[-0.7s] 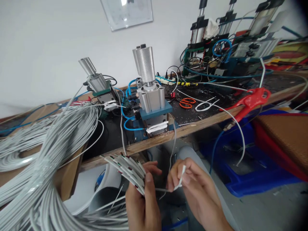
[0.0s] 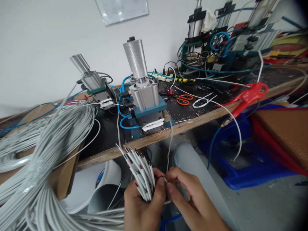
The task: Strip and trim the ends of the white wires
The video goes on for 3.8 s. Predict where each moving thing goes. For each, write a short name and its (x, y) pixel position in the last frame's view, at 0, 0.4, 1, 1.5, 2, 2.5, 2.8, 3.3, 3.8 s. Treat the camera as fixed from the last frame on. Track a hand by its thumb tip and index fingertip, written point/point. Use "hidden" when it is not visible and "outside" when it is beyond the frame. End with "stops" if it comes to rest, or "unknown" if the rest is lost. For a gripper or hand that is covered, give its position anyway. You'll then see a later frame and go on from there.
bundle of white wires: (141, 176) (149, 177) (139, 193) (135, 220) outside (129, 211) (140, 173) (128, 149) (103, 156)
left hand: (166, 177)/(165, 179) (167, 190)/(168, 193) (163, 190)/(166, 198) (165, 228)/outside unknown
right hand: (167, 182)/(165, 192) (171, 191)/(173, 204) (164, 192)/(160, 209) (167, 227)/outside outside (161, 216)/(155, 224) (161, 178)/(158, 185) (159, 165)/(147, 160) (154, 135)/(146, 133)

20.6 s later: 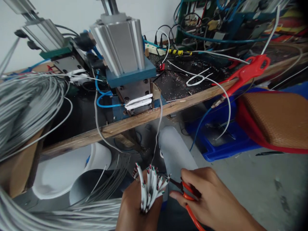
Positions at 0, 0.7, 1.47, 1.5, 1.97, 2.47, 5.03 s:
orange-handled scissors: (188, 196) (185, 194) (182, 196) (182, 196) (182, 195) (185, 198) (170, 83)
left hand: (157, 185)/(169, 188) (158, 181)/(165, 182) (156, 182)/(161, 180) (156, 182)/(161, 181) (157, 183)/(163, 184) (157, 185)/(164, 186) unknown
right hand: (173, 190)/(194, 197) (170, 187)/(189, 193) (167, 188)/(184, 192) (167, 188)/(184, 193) (171, 189)/(185, 191) (173, 186)/(187, 196) (188, 111)/(184, 116)

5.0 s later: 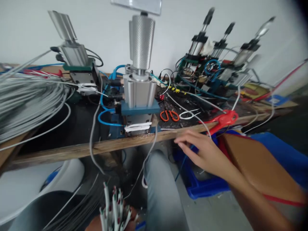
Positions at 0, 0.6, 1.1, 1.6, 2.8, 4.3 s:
bundle of white wires: hidden hidden (115, 221) (116, 221) (129, 220) (137, 221)
orange-handled scissors: (168, 115) (169, 153) (170, 225) outside outside outside

